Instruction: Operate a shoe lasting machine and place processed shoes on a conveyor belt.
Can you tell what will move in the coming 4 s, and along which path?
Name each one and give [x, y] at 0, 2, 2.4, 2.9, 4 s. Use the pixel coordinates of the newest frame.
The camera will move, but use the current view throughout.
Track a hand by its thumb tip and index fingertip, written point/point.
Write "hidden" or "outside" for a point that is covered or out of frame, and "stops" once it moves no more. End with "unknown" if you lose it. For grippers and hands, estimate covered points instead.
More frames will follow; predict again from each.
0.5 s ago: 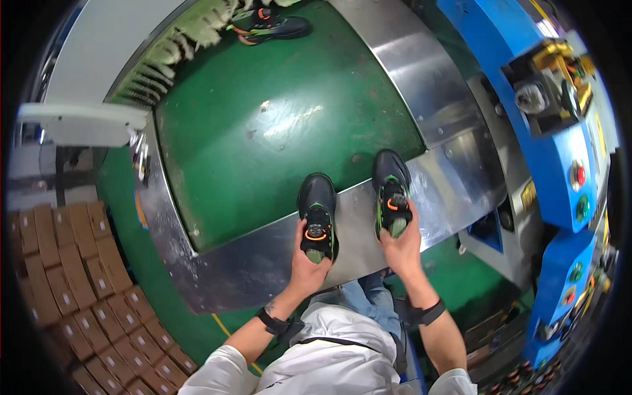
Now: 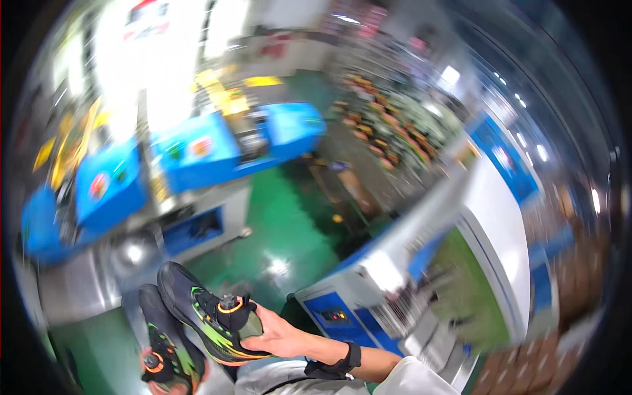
black sneaker with green and orange trim: hidden hidden hidden [101, 366] [292, 117]
left hand: [184, 361]/[169, 326] outside outside outside [231, 114]/[210, 117]

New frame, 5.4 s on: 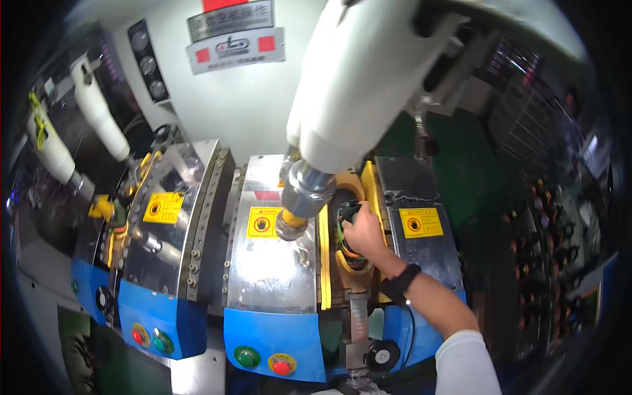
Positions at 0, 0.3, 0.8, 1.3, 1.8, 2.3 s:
black sneaker with green and orange trim: [352, 235] [353, 230] [324, 251] hidden hidden hidden
black sneaker with green and orange trim: hidden [224, 382] outside outside [152, 394] hidden
black sneaker with green and orange trim: [104, 349] [104, 349] [104, 349] [104, 349] [104, 349] [115, 373]
left hand: outside outside outside outside/[193, 391] outside outside
right hand: [348, 224]/[363, 209] [350, 242]/[365, 223] [210, 363]/[204, 345] outside [123, 366]/[120, 346] [122, 374]/[127, 368]

